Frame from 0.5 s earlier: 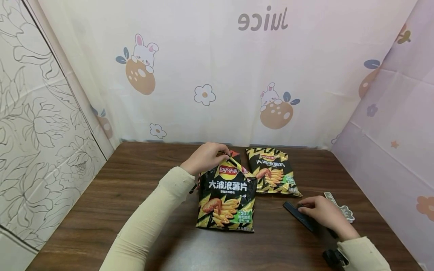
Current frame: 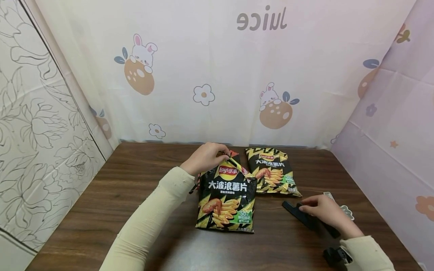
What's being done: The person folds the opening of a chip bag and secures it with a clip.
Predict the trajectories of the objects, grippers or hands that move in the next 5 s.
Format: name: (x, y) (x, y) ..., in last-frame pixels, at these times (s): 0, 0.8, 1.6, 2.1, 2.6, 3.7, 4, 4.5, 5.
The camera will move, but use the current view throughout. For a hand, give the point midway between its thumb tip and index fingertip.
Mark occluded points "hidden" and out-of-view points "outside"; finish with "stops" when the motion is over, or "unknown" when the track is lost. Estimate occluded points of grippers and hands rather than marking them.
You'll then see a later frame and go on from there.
black bag clip: (300, 214) (300, 211) (299, 194) (287, 182) (274, 173) (254, 165) (252, 164) stops
right hand: (308, 207) (308, 204) (305, 184) (297, 174) (286, 167) (264, 159) (262, 158) (260, 161) (259, 161)

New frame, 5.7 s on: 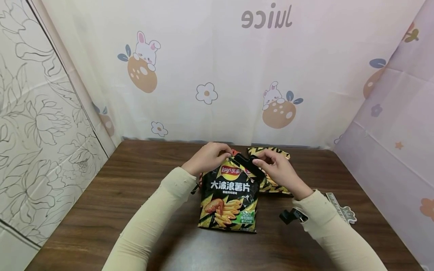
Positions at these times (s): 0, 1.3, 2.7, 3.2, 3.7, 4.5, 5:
left hand: (239, 156) (239, 157) (235, 148) (217, 148) (218, 169) (221, 186) (216, 185)

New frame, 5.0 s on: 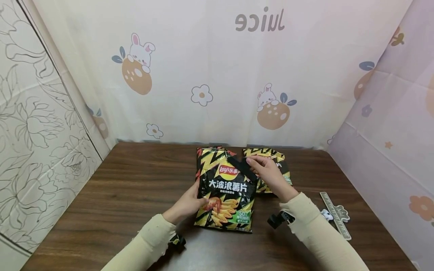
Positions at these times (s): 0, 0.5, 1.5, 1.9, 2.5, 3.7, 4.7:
yellow and black chip bag: (227, 190) (226, 191) (224, 192) (221, 190) (220, 189) (209, 186) (195, 182)
black bag clip: (243, 168) (242, 168) (240, 169) (237, 167) (235, 166) (223, 162) (210, 158)
left hand: (212, 187) (212, 187) (212, 186) (210, 186) (207, 187) (196, 187) (184, 187)
right hand: (253, 158) (255, 160) (256, 168) (249, 183) (248, 184) (236, 181) (223, 175)

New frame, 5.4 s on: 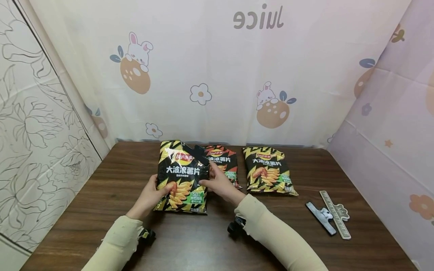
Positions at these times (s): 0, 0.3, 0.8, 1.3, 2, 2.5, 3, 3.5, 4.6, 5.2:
yellow and black chip bag: (182, 177) (178, 175) (172, 171) (168, 169) (166, 167) (166, 167) (167, 168) (168, 170) (169, 170) (165, 170)
black bag clip: (197, 154) (192, 152) (185, 147) (182, 147) (179, 145) (179, 146) (181, 148) (184, 152) stops
left hand: (173, 182) (169, 179) (162, 177) (157, 173) (152, 169) (152, 168) (155, 166) (156, 168) (156, 166) (177, 159)
right hand: (210, 170) (206, 167) (200, 163) (196, 162) (193, 160) (192, 162) (192, 164) (191, 166) (197, 162) (220, 152)

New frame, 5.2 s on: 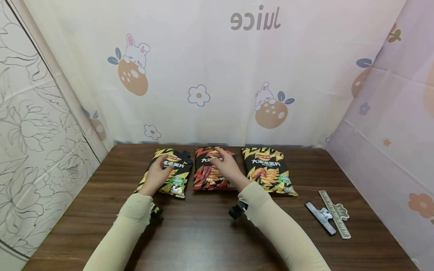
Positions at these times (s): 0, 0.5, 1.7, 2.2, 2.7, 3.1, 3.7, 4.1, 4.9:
left hand: (176, 160) (192, 162) (204, 166) (207, 165) (206, 165) (209, 166) (205, 163) stops
right hand: (218, 152) (237, 154) (242, 165) stops

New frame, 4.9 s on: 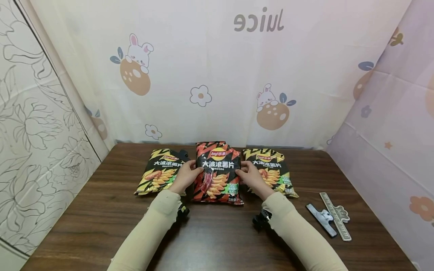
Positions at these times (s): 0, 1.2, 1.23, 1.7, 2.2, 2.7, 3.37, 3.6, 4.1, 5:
red and black chip bag: (218, 172) (219, 176) (219, 176) (219, 177) (219, 177) (220, 179) (221, 182) (221, 183) (222, 185) (223, 187)
left hand: (206, 164) (207, 167) (207, 167) (208, 167) (207, 167) (209, 170) (211, 174) (211, 174) (212, 177) (212, 180)
right hand: (244, 166) (247, 171) (247, 171) (247, 171) (247, 172) (248, 174) (250, 178) (251, 179) (252, 180) (256, 176)

